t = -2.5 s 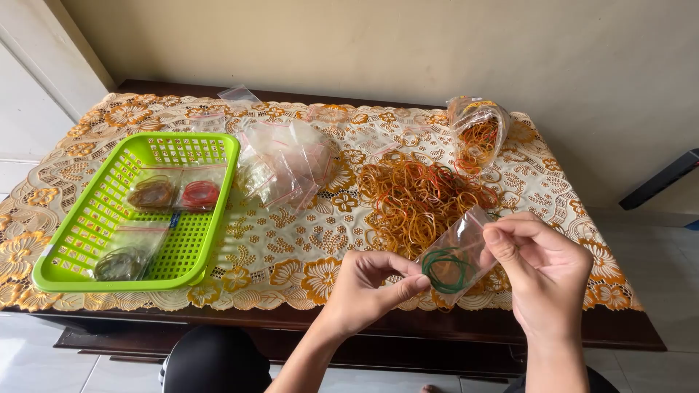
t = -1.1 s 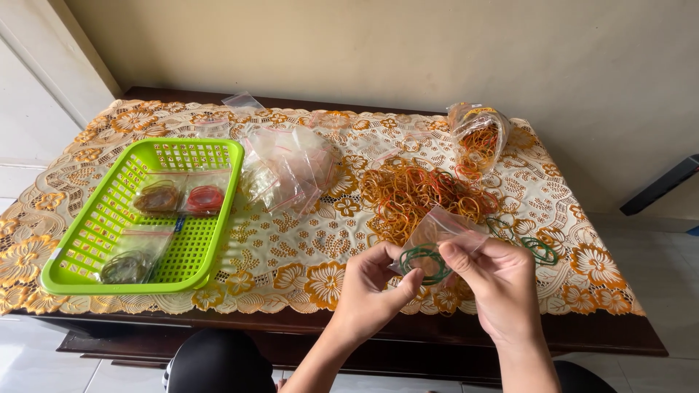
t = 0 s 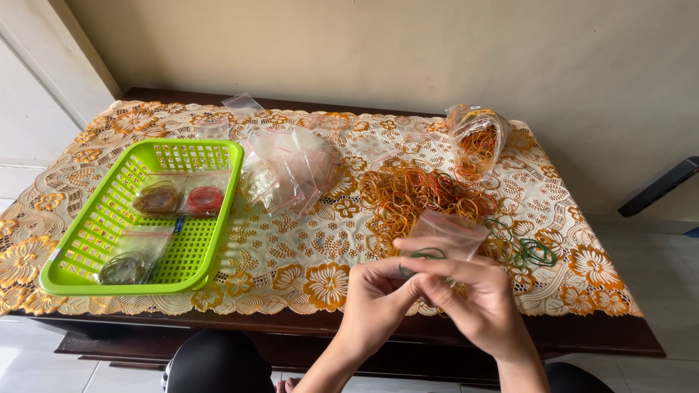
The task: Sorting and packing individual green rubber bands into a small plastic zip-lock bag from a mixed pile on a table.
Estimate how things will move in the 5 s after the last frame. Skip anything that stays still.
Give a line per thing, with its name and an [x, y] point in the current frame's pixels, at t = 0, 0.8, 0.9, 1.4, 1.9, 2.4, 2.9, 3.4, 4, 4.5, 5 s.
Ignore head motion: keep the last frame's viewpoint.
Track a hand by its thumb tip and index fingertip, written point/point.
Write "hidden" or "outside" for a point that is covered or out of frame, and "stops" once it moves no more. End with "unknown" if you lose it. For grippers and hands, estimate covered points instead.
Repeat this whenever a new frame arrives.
small zip-lock bag of green rubber bands: [439, 249] [444, 294] [446, 295] [455, 296] [460, 306] [431, 272] [427, 286] [411, 273] [399, 280] [398, 283] [405, 298]
left hand: [432, 277]/[440, 272] [454, 296]/[455, 265] [456, 298]/[455, 263] [464, 305]/[463, 272] [471, 311]/[465, 278] [426, 275]/[422, 250] [421, 271]/[426, 266] [386, 251]/[391, 253] [387, 270]/[380, 264] [386, 267]/[385, 269] [393, 289]/[395, 284]
right hand: [423, 280]/[400, 267] [453, 265]/[427, 253] [456, 264]/[430, 253] [479, 264]/[448, 263] [489, 263]/[459, 268] [440, 269]/[454, 220] [429, 278]/[426, 273] [435, 262]/[436, 264] [410, 266]/[410, 267] [406, 271]/[413, 269] [413, 291]/[421, 287]

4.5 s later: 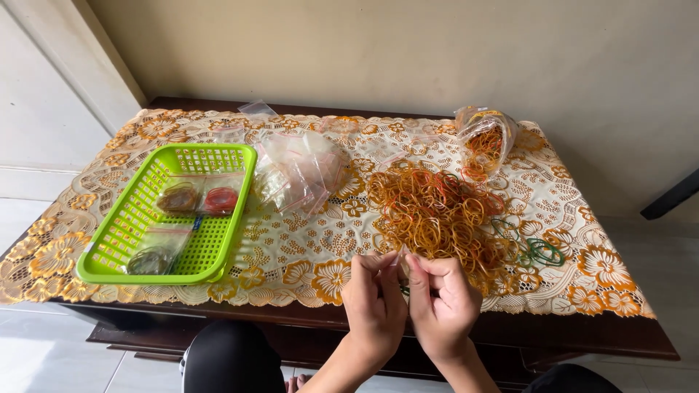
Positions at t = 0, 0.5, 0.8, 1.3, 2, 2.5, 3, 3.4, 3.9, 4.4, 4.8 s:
small zip-lock bag of green rubber bands: [402, 277] [409, 292] [425, 296] [421, 287] [302, 235] [142, 228] [153, 254] [169, 246] [167, 249] [156, 252] [166, 250]
left hand: [390, 263]/[390, 264] [397, 284]/[400, 279] [427, 288]/[429, 286] [415, 277]/[415, 276] [270, 219]/[287, 211] [130, 237]/[128, 189] [131, 250]/[148, 236] [133, 260]/[161, 267] [135, 255]/[159, 262] [168, 259]/[160, 243] [191, 254]/[154, 258]
right hand: [410, 266]/[416, 265] [417, 286]/[425, 282] [428, 273]/[430, 259] [456, 262]/[445, 251] [419, 263]/[417, 259] [410, 265]/[410, 266] [410, 265]/[409, 269] stops

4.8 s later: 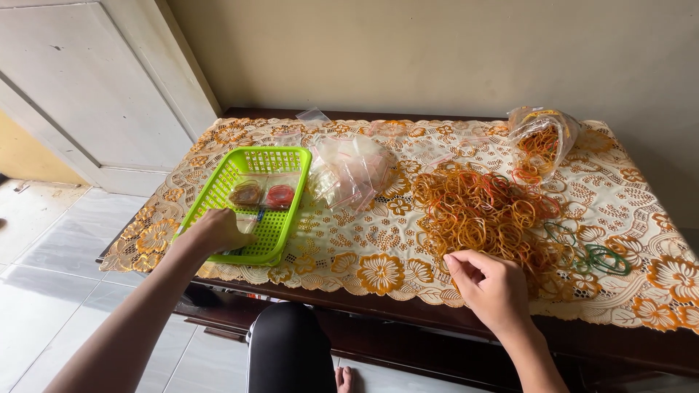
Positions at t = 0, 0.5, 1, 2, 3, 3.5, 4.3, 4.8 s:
left hand: [256, 240]/[227, 242] [244, 235]/[226, 248] [237, 237]/[223, 247] [259, 245]/[223, 247] [237, 239]/[221, 241] [239, 225]/[234, 230] [245, 207]/[254, 193] [243, 210]/[249, 192]

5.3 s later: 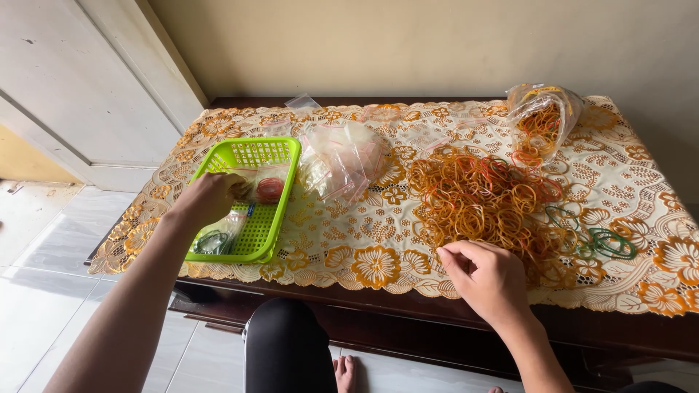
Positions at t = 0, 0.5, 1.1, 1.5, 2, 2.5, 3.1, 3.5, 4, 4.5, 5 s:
empty clear zip-lock bag: hidden hidden hidden hidden [323, 171] [425, 187] [425, 190] [422, 206] [427, 213] [423, 216] [419, 198]
left hand: [218, 194]/[240, 186] [223, 195]/[238, 191] [225, 205]/[241, 183] [327, 192]/[329, 180] [319, 192]/[330, 188] [411, 200]/[410, 195] [422, 208]/[424, 203] [426, 210]/[424, 214] [433, 215]/[426, 212] [429, 221]/[424, 217] [428, 221]/[425, 223]
right hand: [442, 252]/[445, 256] [443, 252]/[445, 257] [444, 253]/[446, 257] [444, 253]/[448, 259] [446, 252]/[448, 262] [440, 248]/[442, 250] [424, 217]/[428, 195] [420, 218]/[423, 210] [429, 216]/[424, 213] [439, 214]/[437, 213] [446, 214]/[447, 219]

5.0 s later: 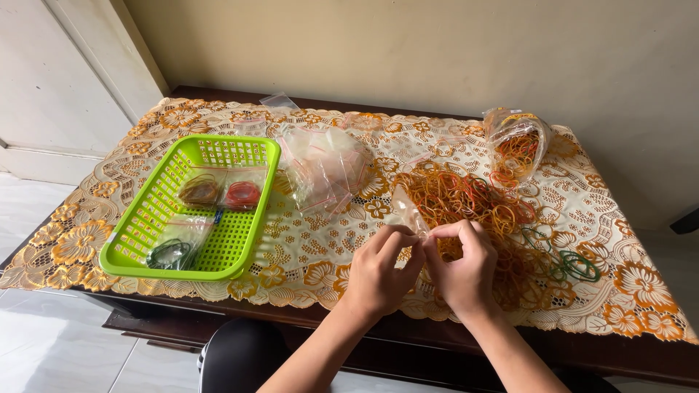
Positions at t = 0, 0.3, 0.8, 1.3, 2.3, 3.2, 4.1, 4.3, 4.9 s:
empty clear zip-lock bag: [408, 216] [408, 216] [420, 218] [414, 223] [415, 220] [414, 219] [404, 214] [421, 205] [413, 213]
left hand: [418, 241]/[416, 243] [419, 241]/[421, 245] [407, 240]/[402, 212] [398, 242]/[403, 216] [414, 252]/[424, 228] [403, 238]/[406, 225] [392, 230]/[394, 212] [423, 241]/[396, 204] [372, 210]/[378, 217]
right hand: [433, 234]/[435, 238] [427, 232]/[436, 241] [427, 240]/[434, 256] [423, 237]/[433, 260] [433, 232]/[442, 255] [427, 227]/[443, 262] [423, 232]/[425, 248] [436, 224]/[432, 236] [428, 228]/[424, 236]

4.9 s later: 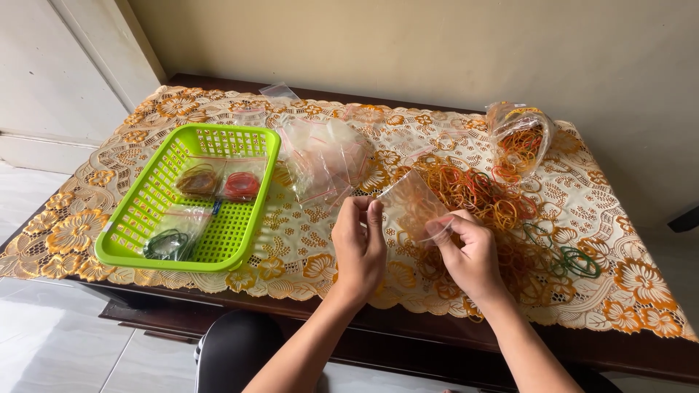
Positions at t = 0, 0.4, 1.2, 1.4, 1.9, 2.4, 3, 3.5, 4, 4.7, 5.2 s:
empty clear zip-lock bag: [415, 207] [414, 208] [447, 242] [460, 268] [460, 279] [408, 252] [417, 257] [412, 258] [419, 252] [413, 252] [412, 253]
left hand: [374, 204]/[379, 211] [369, 201]/[373, 209] [463, 300]/[444, 200] [473, 309]/[481, 233] [487, 311]/[493, 255] [437, 281]/[415, 222] [447, 286]/[427, 229] [442, 283]/[419, 229] [449, 272]/[422, 223] [448, 277]/[414, 218] [448, 277]/[412, 216]
right hand: [430, 223]/[426, 232] [428, 224]/[424, 235] [461, 250]/[462, 263] [459, 268]/[466, 281] [466, 282]/[487, 296] [542, 237]/[537, 235] [582, 227]/[570, 224] [535, 229]/[530, 221] [523, 207]/[522, 204] [485, 219]/[488, 210] [446, 233]/[446, 230]

